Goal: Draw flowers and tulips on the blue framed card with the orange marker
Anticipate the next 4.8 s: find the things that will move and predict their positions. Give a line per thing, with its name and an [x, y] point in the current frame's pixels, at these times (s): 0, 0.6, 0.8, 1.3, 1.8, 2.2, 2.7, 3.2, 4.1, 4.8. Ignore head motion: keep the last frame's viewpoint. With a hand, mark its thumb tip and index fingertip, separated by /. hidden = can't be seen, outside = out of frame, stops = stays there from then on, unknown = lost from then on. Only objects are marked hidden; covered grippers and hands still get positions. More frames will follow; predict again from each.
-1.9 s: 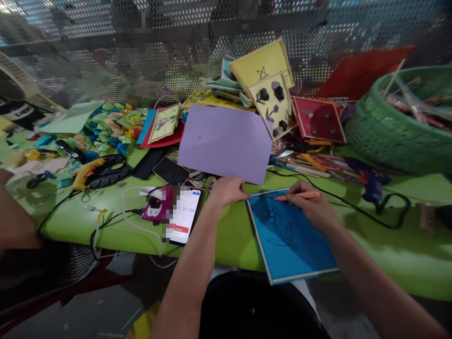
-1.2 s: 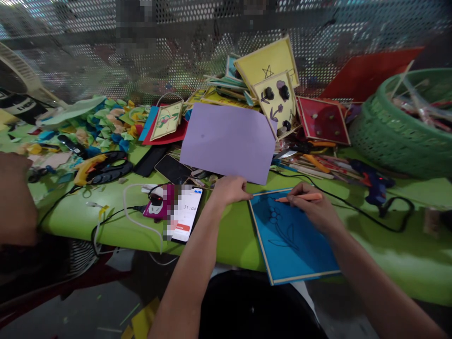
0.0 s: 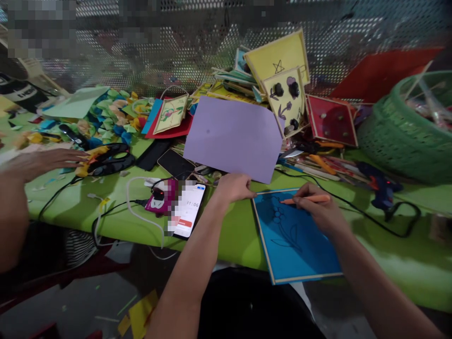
orange marker: [307, 200] [303, 200] [303, 200] [301, 201] [298, 202] [296, 201] [296, 202] [295, 203] [290, 202] [288, 203]
right hand: [294, 198]/[298, 201] [291, 199]/[296, 201] [291, 200]/[295, 202] [288, 200]/[293, 202] [284, 200]/[289, 201] [283, 200]/[288, 202] [283, 201]/[288, 203] [281, 202]/[286, 203] [276, 201]/[283, 203] [274, 203]/[279, 204]

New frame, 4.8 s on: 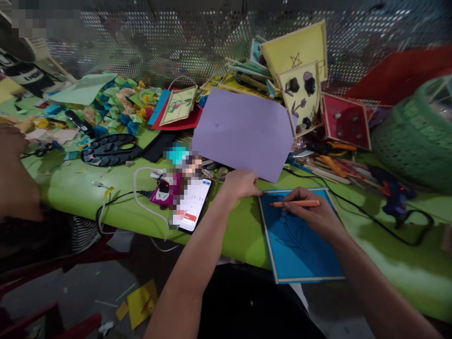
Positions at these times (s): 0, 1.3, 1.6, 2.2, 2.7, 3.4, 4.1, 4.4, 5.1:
orange marker: [296, 203] [296, 201] [320, 195] [336, 196] [376, 192] [328, 189] [348, 183] [351, 182] [340, 185]
blue framed card: [300, 234] [301, 233] [302, 235] [303, 233] [307, 231] [310, 233] [301, 223] stops
left hand: [262, 194]/[254, 189] [261, 194]/[254, 189] [260, 194]/[254, 189] [264, 188]/[260, 187] [265, 191]/[260, 188] [266, 190]/[262, 188] [258, 187]/[256, 184] stops
right hand: [282, 202]/[286, 204] [284, 200]/[288, 201] [306, 190]/[309, 191] [324, 189]/[322, 188] [365, 184]/[351, 179] [317, 186]/[312, 186] [339, 177]/[335, 178] [341, 176]/[337, 177] [329, 181]/[325, 181]

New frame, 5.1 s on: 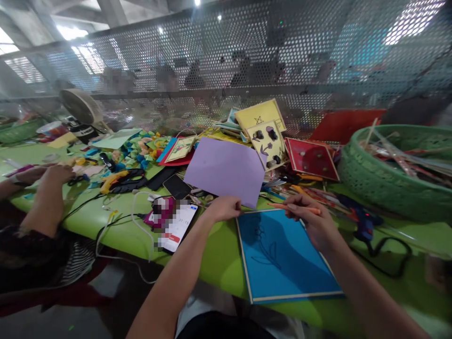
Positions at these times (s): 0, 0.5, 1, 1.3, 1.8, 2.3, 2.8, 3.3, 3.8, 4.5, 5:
orange marker: [297, 208] [298, 208] [298, 207] [299, 208] [304, 208] [308, 226] [307, 228] [305, 228] [305, 228] [297, 227] [297, 227]
right hand: [287, 205]/[287, 206] [289, 205]/[287, 204] [291, 204]/[290, 204] [291, 204]/[290, 204] [296, 206]/[291, 202] [297, 223]/[297, 224] [291, 224]/[297, 229] [289, 224]/[296, 229] [290, 223]/[296, 228] [286, 228]/[287, 227] [284, 226]/[290, 229]

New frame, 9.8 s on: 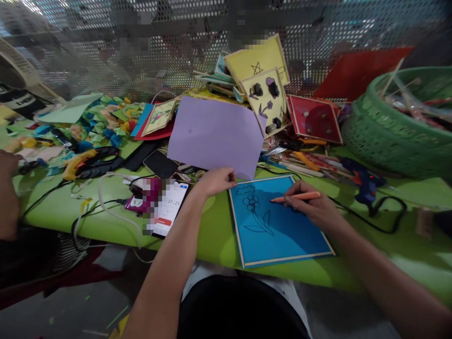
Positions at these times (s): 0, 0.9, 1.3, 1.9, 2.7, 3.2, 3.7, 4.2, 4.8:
orange marker: [296, 198] [304, 194] [306, 192] [304, 193] [298, 198] [297, 198] [296, 199] [296, 199] [303, 202]
right hand: [283, 196]/[288, 199] [290, 191]/[296, 195] [292, 189]/[298, 194] [291, 191]/[294, 193] [284, 198]/[290, 199] [284, 198]/[289, 200] [282, 199]/[288, 199] [282, 200]/[288, 201] [288, 201]/[296, 203]

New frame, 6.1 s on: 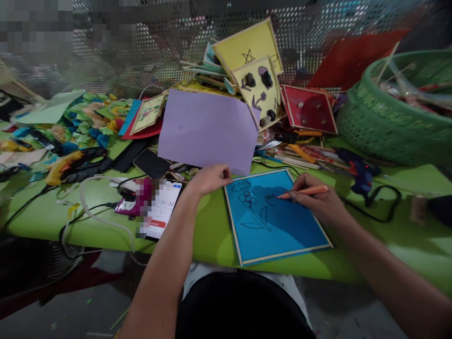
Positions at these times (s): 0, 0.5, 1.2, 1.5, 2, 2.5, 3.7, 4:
orange marker: [303, 192] [301, 196] [301, 197] [300, 197] [301, 195] [304, 195] [305, 199] [305, 202]
right hand: [286, 192]/[296, 194] [284, 197]/[293, 200] [285, 197]/[293, 200] [284, 197]/[293, 200] [285, 197]/[293, 198] [288, 196]/[297, 197] [286, 201]/[297, 201] [286, 202]/[298, 204]

